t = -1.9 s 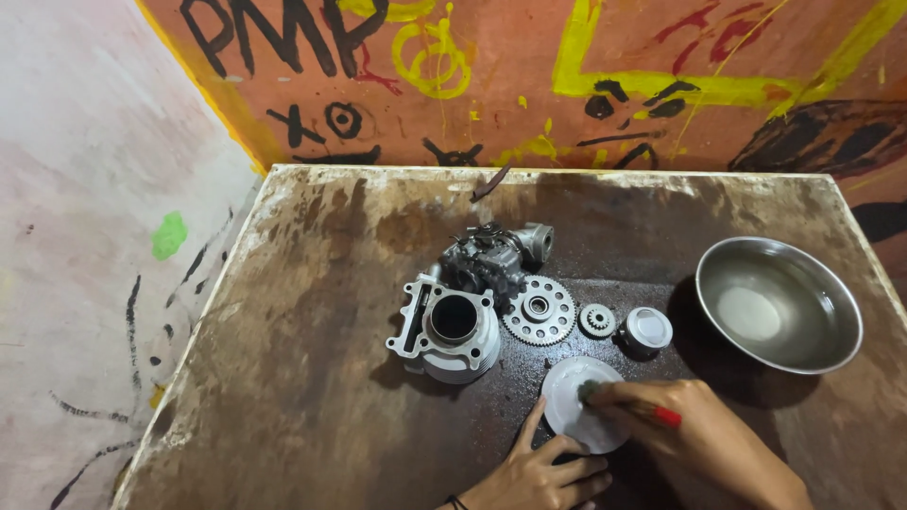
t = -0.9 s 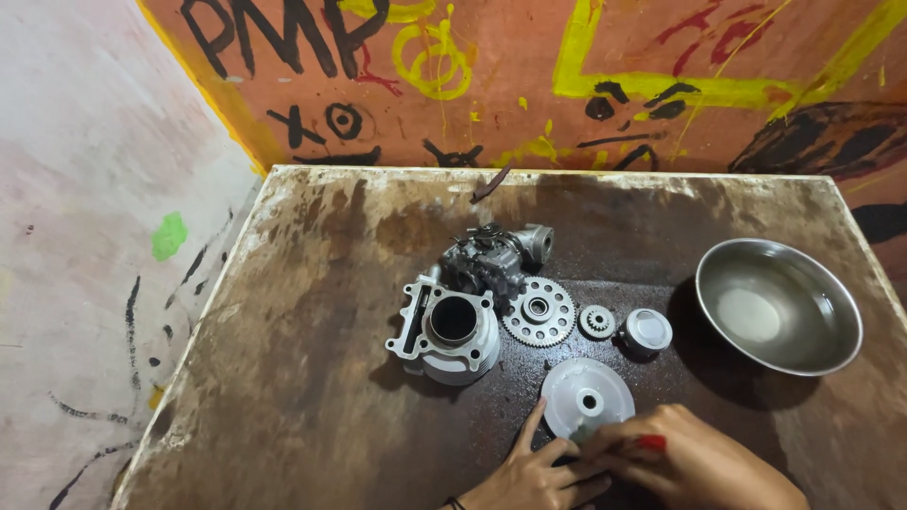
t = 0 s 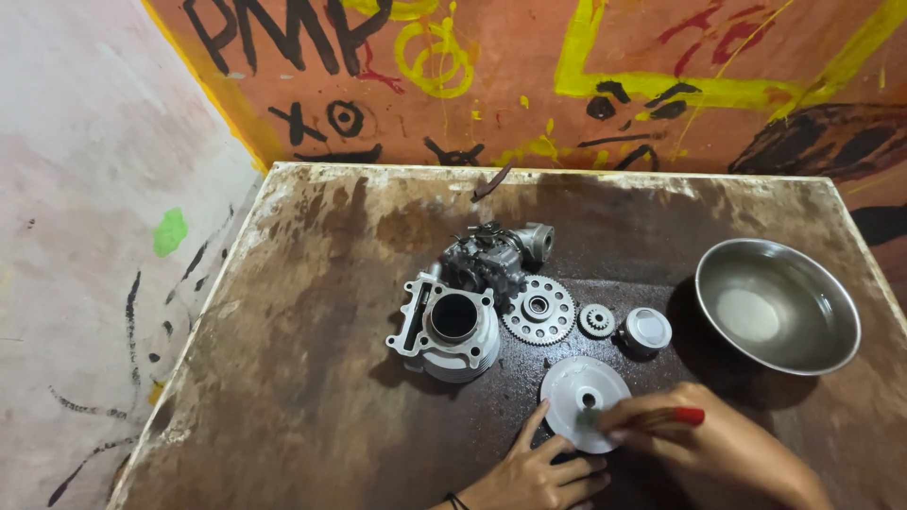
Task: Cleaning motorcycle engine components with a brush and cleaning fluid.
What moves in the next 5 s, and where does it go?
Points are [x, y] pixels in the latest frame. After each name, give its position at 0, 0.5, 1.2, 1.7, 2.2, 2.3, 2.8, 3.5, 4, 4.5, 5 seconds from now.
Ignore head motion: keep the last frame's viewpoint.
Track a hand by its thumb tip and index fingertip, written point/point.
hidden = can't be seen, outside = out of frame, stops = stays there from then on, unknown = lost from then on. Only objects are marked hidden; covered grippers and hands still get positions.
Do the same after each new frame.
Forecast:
paintbrush with red-tipped yellow handle: [641, 419] [635, 360] [607, 379] [596, 409] [582, 435] [593, 406] [561, 456] [571, 442] [569, 448] [584, 428] [594, 406]
left hand: [589, 505]/[598, 482] [592, 509]/[596, 483] [589, 509]/[599, 482] [589, 509]/[598, 484] [586, 505]/[596, 489] [587, 507]/[597, 484] [577, 481]/[586, 453] [582, 491]/[593, 468] [583, 501]/[587, 484] [586, 503]/[595, 479] [584, 507]/[598, 482]
right hand: [615, 436]/[601, 425] [607, 377]/[608, 355] [612, 394]/[584, 353] [606, 417]/[573, 383] [590, 436]/[553, 402] [597, 420]/[562, 382] [568, 445]/[538, 419] [573, 441]/[542, 410] [577, 442]/[541, 416] [582, 429]/[548, 397] [590, 413]/[562, 381]

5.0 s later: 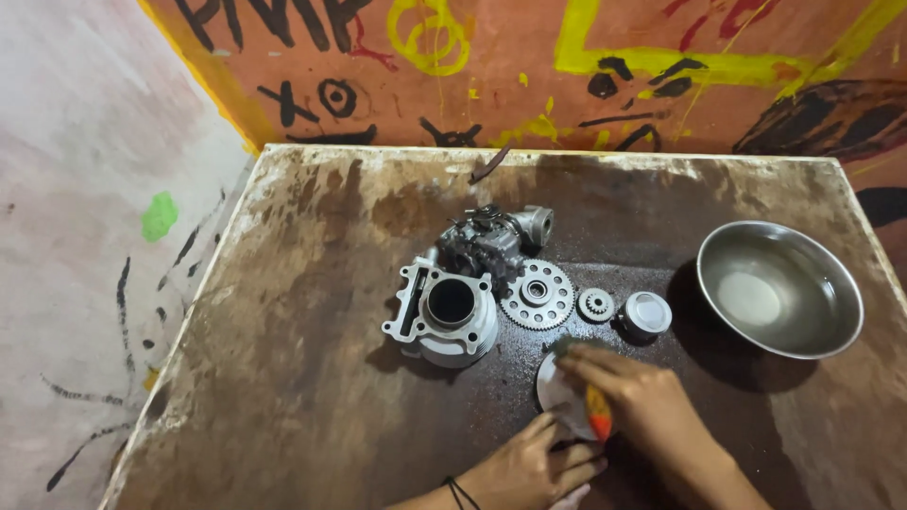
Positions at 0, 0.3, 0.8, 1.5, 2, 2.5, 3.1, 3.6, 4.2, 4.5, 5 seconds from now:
paintbrush with red-tipped yellow handle: [592, 391] [561, 445] [568, 427] [588, 398] [560, 437] [555, 445] [563, 437] [575, 415] [590, 392] [568, 431] [574, 417]
left hand: [581, 491]/[596, 467] [575, 471]/[590, 443] [574, 489]/[588, 463] [584, 492]/[596, 468] [585, 490]/[594, 466] [575, 478]/[587, 454] [576, 481]/[581, 462] [578, 480]/[588, 463] [583, 487]/[594, 469] [576, 480]/[581, 476] [579, 481]/[586, 471]
right hand: [588, 398]/[560, 367] [567, 437]/[528, 410] [573, 423]/[536, 392] [587, 401]/[555, 368] [569, 438]/[528, 403] [570, 439]/[530, 410] [573, 440]/[530, 405] [579, 426]/[542, 389] [588, 407]/[555, 368] [565, 434]/[533, 407] [575, 426]/[540, 392]

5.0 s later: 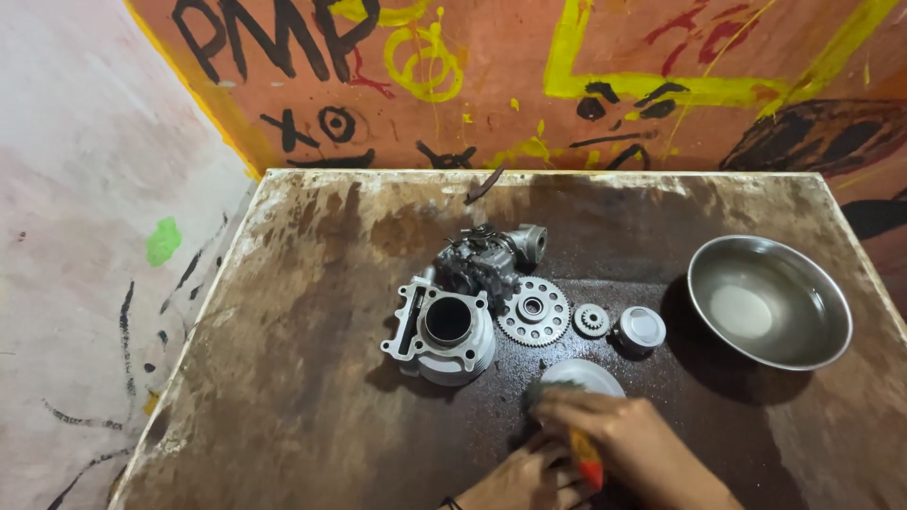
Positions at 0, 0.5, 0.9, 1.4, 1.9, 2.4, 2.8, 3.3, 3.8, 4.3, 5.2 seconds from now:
paintbrush with red-tipped yellow handle: [575, 432] [580, 432] [581, 437] [595, 437] [609, 449] [639, 449] [636, 455] [636, 444] [641, 427] [628, 464] [623, 455]
left hand: [582, 497]/[590, 487] [578, 496]/[587, 477] [586, 498]/[593, 480] [578, 506]/[589, 499] outside/[595, 503] stops
right hand: [577, 441]/[542, 407] [586, 450]/[549, 406] [592, 460]/[549, 412] [599, 466]/[559, 420] [621, 477]/[577, 434] [632, 463]/[606, 450] [627, 471]/[596, 446] [623, 463]/[600, 447] [631, 442]/[602, 421] [625, 477]/[590, 461] [618, 465]/[583, 414]

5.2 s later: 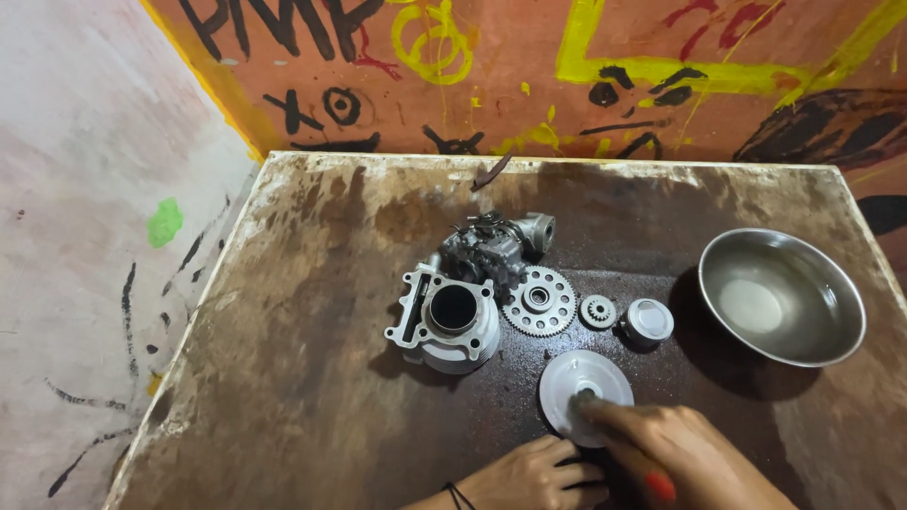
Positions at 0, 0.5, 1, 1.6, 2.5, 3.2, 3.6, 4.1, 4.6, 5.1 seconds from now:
paintbrush with red-tipped yellow handle: [624, 448] [623, 447] [625, 453] [610, 464] [620, 457] [617, 446] [622, 434] [628, 437] [630, 435] [633, 418]
right hand: [619, 458]/[584, 406] [623, 467]/[581, 404] [624, 468]/[582, 415] [610, 469]/[572, 423] [626, 472]/[578, 417] [615, 467]/[571, 409] [619, 468]/[576, 401] [623, 459]/[580, 404] [626, 449]/[587, 398] [619, 429]/[592, 381]

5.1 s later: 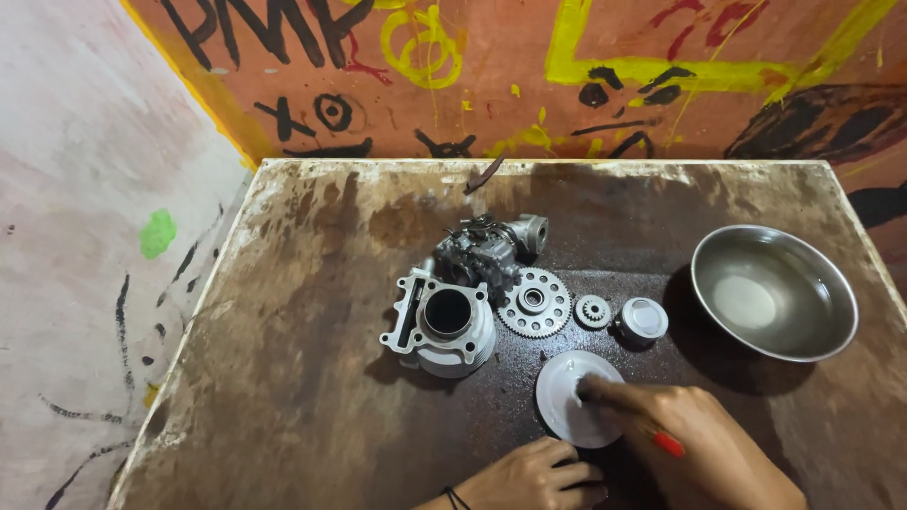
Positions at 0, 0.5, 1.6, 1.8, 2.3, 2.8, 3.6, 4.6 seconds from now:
paintbrush with red-tipped yellow handle: [631, 418] [602, 387] [602, 393] [597, 404] [602, 390] [606, 381] [592, 408] [603, 398]
right hand: [618, 429]/[590, 382] [586, 402]/[589, 369] [590, 415]/[571, 385] [586, 413]/[574, 384] [587, 402]/[582, 377] [592, 403]/[585, 378] [583, 423]/[568, 394] [590, 409]/[578, 379]

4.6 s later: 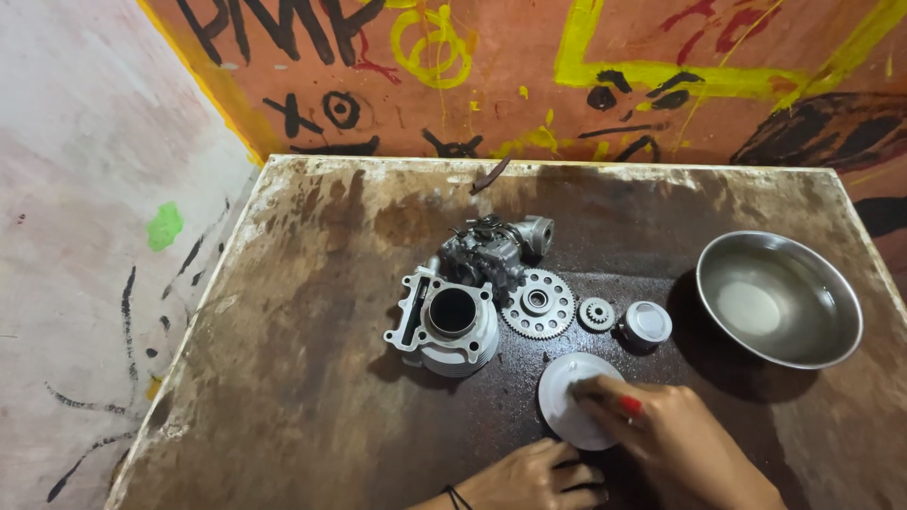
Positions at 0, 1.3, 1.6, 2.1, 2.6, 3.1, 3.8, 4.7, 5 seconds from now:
paintbrush with red-tipped yellow handle: [607, 399] [601, 406] [597, 421] [628, 357] [628, 358] [604, 380] [598, 394] [572, 430] [573, 432]
right hand: [594, 410]/[582, 380] [588, 425]/[572, 403] [587, 434]/[586, 427] [599, 377]/[605, 358] [608, 375]/[603, 361] [601, 393]/[586, 356] [608, 402]/[570, 365] [582, 426]/[547, 394] [584, 421]/[550, 392]

